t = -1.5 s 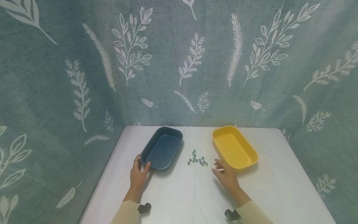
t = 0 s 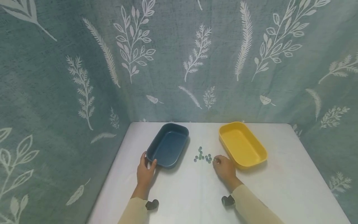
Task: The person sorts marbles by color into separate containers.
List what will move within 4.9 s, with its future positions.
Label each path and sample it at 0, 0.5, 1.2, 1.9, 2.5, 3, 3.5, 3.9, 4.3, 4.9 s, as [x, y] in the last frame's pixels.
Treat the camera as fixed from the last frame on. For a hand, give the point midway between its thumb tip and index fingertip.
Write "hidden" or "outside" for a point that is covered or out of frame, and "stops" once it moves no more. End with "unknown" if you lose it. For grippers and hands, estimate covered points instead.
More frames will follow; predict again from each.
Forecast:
green glass marble: [214, 161] [215, 164] [208, 156] [194, 151] [186, 149] [181, 147] [177, 147] [158, 157] stops
right hand: [210, 159] [210, 161] [204, 155] [191, 150] [183, 147] [178, 147] [176, 147] [176, 148] [180, 149] [196, 150]

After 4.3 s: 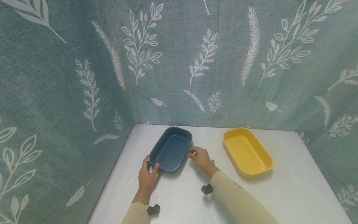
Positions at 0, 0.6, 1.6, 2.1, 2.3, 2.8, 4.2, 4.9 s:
green glass marble: hidden hidden [211, 165] [210, 167] [210, 167] [210, 167] [190, 160] [185, 156]
right hand: [184, 152] [200, 154] [208, 164] [206, 167] [206, 167] [206, 166] [185, 160] [181, 155]

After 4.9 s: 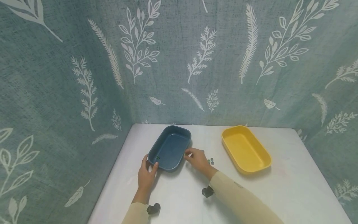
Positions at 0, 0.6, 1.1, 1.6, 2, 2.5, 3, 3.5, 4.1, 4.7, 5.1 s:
green glass marble: [185, 156] [182, 155] [179, 155] [179, 156] [180, 155] [177, 156] stops
right hand: [180, 154] [176, 155] [175, 156] [175, 156] [175, 156] [181, 158] [195, 157] [202, 155] [204, 157] stops

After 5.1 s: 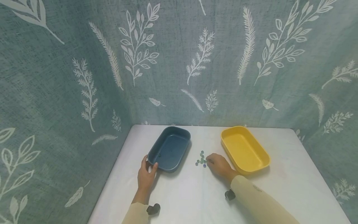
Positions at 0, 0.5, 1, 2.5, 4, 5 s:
green glass marble: [207, 160] [202, 157] [197, 159] [178, 162] [168, 157] [168, 157]
right hand: [202, 160] [197, 158] [192, 158] [173, 161] [175, 164] [198, 157]

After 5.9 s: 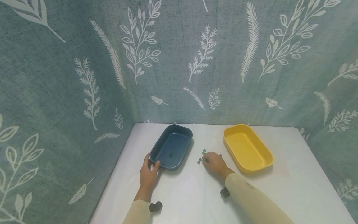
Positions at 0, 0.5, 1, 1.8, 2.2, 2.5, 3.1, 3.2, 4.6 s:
green glass marble: [204, 159] [204, 157] [199, 157] [193, 158] [188, 158] [184, 158] [179, 161] [179, 161] [171, 155]
right hand: [198, 159] [198, 157] [194, 156] [187, 157] [183, 157] [179, 158] [174, 160] [173, 161] [188, 158]

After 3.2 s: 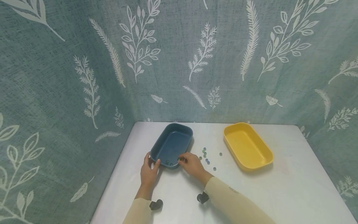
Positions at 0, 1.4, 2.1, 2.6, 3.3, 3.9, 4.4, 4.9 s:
green glass marble: [179, 159] [172, 154] [172, 154] hidden hidden hidden hidden hidden
green glass marble: hidden hidden hidden [204, 156] [204, 155] [204, 154] [201, 153] [196, 151]
right hand: [174, 159] [188, 156] [199, 154] [199, 154] [199, 154] [199, 153] [197, 150] [191, 149]

